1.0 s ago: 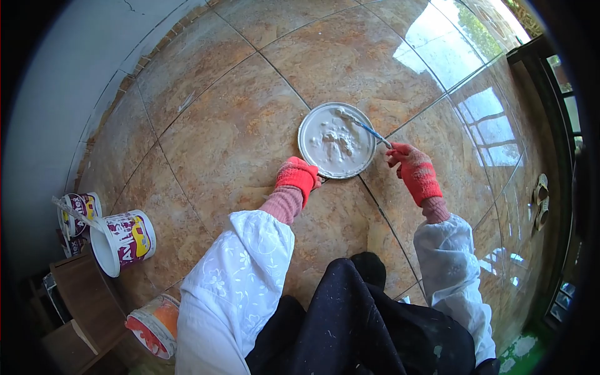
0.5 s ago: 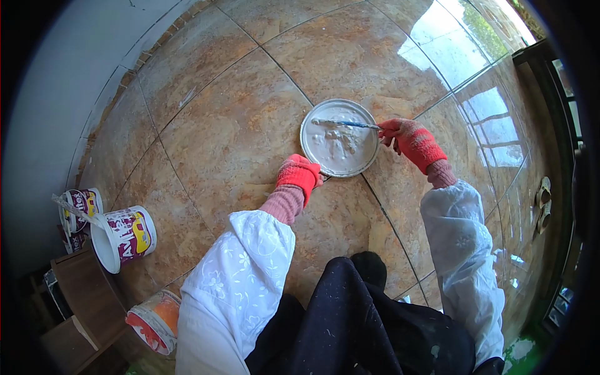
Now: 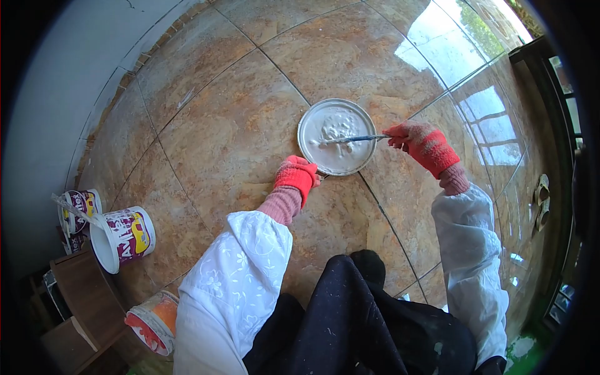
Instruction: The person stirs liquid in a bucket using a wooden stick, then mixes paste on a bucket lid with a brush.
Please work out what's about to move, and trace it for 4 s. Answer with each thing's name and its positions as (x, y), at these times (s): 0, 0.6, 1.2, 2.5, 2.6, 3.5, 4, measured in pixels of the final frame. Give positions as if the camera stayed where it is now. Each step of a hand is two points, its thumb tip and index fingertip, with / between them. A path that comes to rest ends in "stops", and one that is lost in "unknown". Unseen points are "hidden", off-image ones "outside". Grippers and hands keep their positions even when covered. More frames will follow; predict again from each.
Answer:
blue-handled paintbrush: (356, 139) (363, 158) (366, 156) (360, 157) (365, 158) (358, 168) (361, 162)
right hand: (400, 137)/(388, 132) (399, 182)/(390, 171) (400, 183)/(391, 168) (398, 183)/(389, 167) (399, 186)/(390, 171) (392, 196)/(385, 179) (391, 190)/(384, 177)

